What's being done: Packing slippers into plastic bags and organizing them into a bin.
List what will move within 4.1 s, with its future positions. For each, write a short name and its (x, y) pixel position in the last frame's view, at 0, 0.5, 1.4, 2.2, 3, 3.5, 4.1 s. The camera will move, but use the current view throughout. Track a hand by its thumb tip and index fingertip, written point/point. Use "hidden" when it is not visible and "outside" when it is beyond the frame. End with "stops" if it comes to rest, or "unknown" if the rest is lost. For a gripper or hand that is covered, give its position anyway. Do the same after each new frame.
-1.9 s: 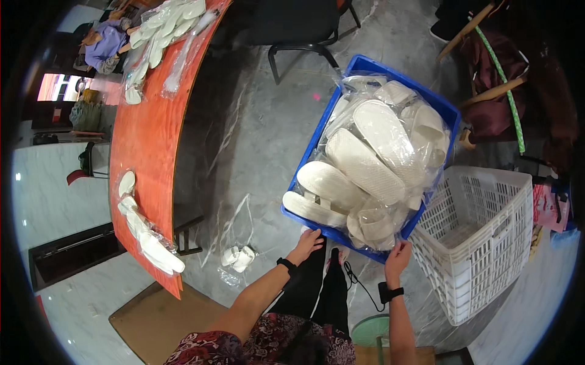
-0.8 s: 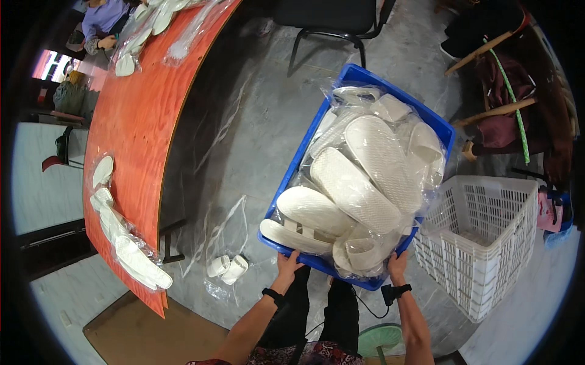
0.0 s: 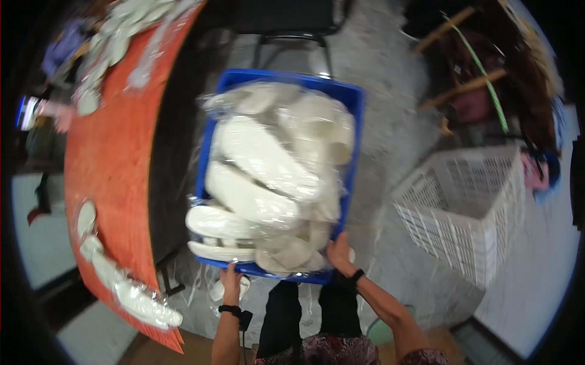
blue plastic bin: (277, 178) (260, 176) stops
white slatted plastic crate: (462, 210) (462, 210) (468, 206) (438, 169) (422, 70) (424, 22) outside
left hand: (232, 263)/(228, 259) (297, 299)/(293, 289) (469, 216)/(460, 199) (387, 187)/(382, 175) (375, 96)/(365, 91) (377, 43)/(369, 39) outside
right hand: (331, 242)/(338, 236) (365, 255)/(364, 253) (475, 277)/(470, 279) (461, 248)/(458, 245) (459, 129)/(439, 139) (446, 61)/(431, 66) (416, 4)/(403, 10)

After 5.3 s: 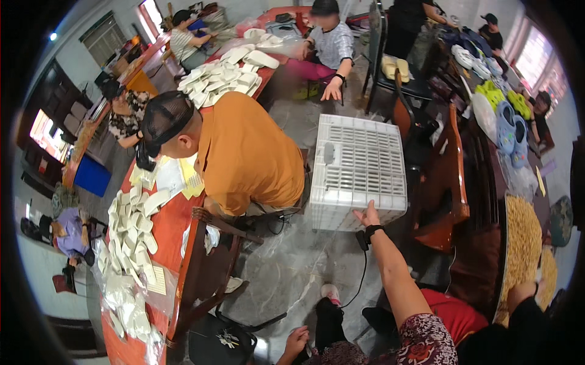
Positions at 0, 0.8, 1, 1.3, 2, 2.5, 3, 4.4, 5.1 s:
white slatted plastic crate: (358, 172) (308, 221) (308, 221) (308, 221) (308, 221) (308, 221) (308, 221) hidden hidden
left hand: (306, 333)/(306, 327) outside/(275, 364) outside outside outside outside outside outside outside
right hand: (374, 198)/(370, 205) (327, 339)/(328, 336) outside/(299, 364) outside outside outside unknown

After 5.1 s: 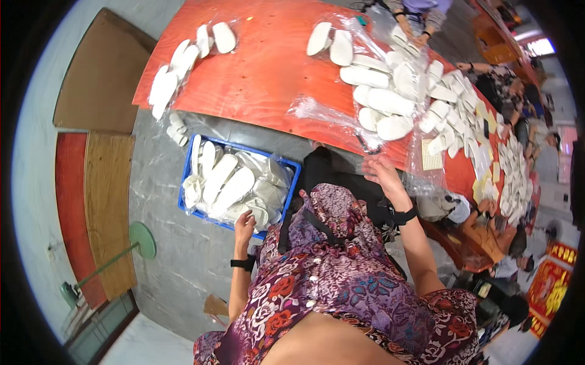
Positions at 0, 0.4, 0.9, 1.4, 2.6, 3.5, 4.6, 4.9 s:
left hand: (253, 217)/(251, 210) (273, 198)/(269, 193) (284, 189)/(281, 184) (280, 182)/(277, 178) (282, 183)/(280, 182) (261, 188)/(258, 184) (261, 242)/(258, 242) (282, 227)/(279, 226)
right hand: (371, 161)/(366, 160) (361, 130)/(356, 131) (411, 105)/(405, 105) (407, 232)/(402, 236) (382, 233)/(380, 234) (389, 172)/(387, 171) (300, 174)/(298, 166) (297, 177)/(292, 165)

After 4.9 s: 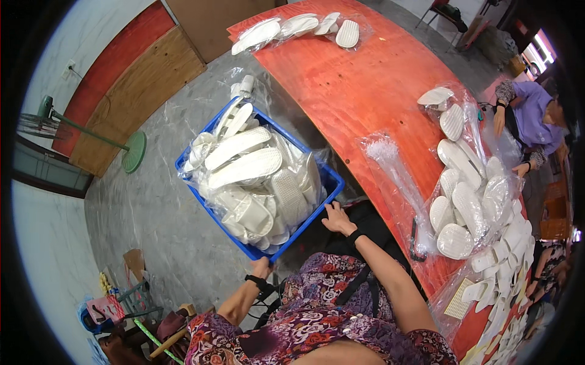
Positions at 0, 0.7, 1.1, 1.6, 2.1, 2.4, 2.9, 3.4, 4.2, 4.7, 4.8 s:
blue plastic bin: (260, 180) (261, 181) (265, 182) (264, 187) (277, 191) stops
bagged pair of white slippers: (241, 158) (241, 158) (241, 158) (241, 158) (273, 159) (256, 164) (316, 85) (433, 146) stops
bagged pair of white slippers: (298, 189) (298, 189) (298, 189) (298, 189) (313, 209) (319, 211) (513, 194) (480, 237) stops
bagged pair of white slippers: (245, 212) (245, 212) (245, 212) (245, 212) (245, 212) (245, 212) (245, 212) (245, 212) (248, 207) (371, 111) (411, 117)
bagged pair of white slippers: (450, 230) (450, 230) (450, 230) (450, 230) (450, 230) (450, 230) (450, 230) (447, 233) (447, 244) (449, 252) (449, 252)
left hand: (265, 259)/(263, 257) (264, 254)/(259, 249) (260, 258)/(249, 253) (220, 238)/(215, 237) (256, 163)/(226, 163) (220, 165)/(214, 164) (251, 76)/(246, 70) (415, 161)/(396, 133) (241, 179)/(214, 177) (395, 124)/(393, 84) (417, 147)/(421, 111)
right hand: (323, 221)/(327, 205) (329, 209)/(326, 201) (328, 221)/(328, 217) (324, 218)/(326, 215) (304, 202)/(312, 178) (319, 202)/(324, 195) (505, 218)/(502, 214) (437, 247)/(456, 242) (420, 250)/(440, 239) (436, 256)/(451, 247) (435, 258)/(451, 246)

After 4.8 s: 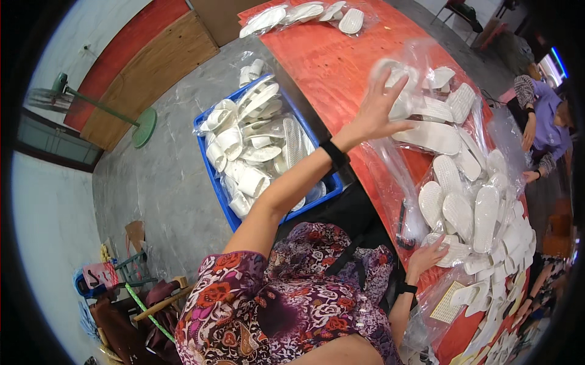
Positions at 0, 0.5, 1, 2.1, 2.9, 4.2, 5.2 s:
bagged pair of white slippers: (296, 143) (303, 145) (295, 139) (449, 119) stops
bagged pair of white slippers: (261, 149) (261, 149) hidden hidden (268, 135) (468, 143) (468, 143)
left hand: (405, 116)/(406, 79) (303, 162)/(274, 152) (291, 148)/(278, 138) (385, 172)/(397, 159) (272, 153)/(264, 133) (273, 195)/(258, 164) (249, 182)/(251, 193)
right hand: (429, 247)/(446, 235) (421, 263)/(439, 251) (411, 266)/(432, 258) (422, 245)/(445, 240) (425, 245)/(435, 234) (423, 241)/(437, 233) (279, 200)/(305, 179)

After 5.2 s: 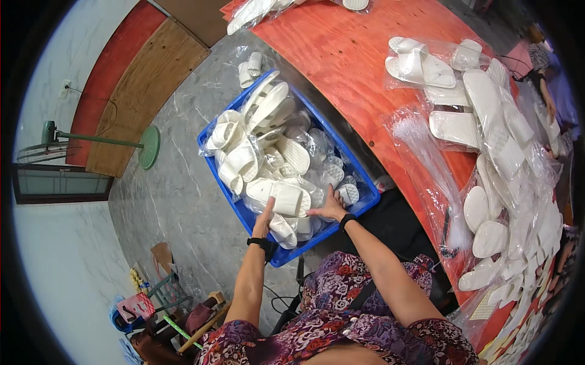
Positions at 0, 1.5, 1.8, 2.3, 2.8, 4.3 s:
blue plastic bin: (287, 167) (287, 167) (287, 167) (292, 165) (288, 166) (395, 271)
bundle of bagged white slippers: (285, 199) (495, 123) (477, 146) stops
bagged pair of white slippers: (267, 100) (267, 100) (267, 100) (267, 100) (267, 100) (417, 130)
left hand: (272, 200)/(275, 207) (484, 137)/(465, 104) (412, 151)/(407, 136) (341, 218)/(346, 207) (350, 209)/(349, 201) (456, 136)/(469, 82)
right hand: (308, 214)/(333, 184) (515, 183)/(523, 178) (497, 236)/(503, 228) (456, 272)/(462, 266) (456, 264)/(462, 257) (460, 280)/(469, 268)

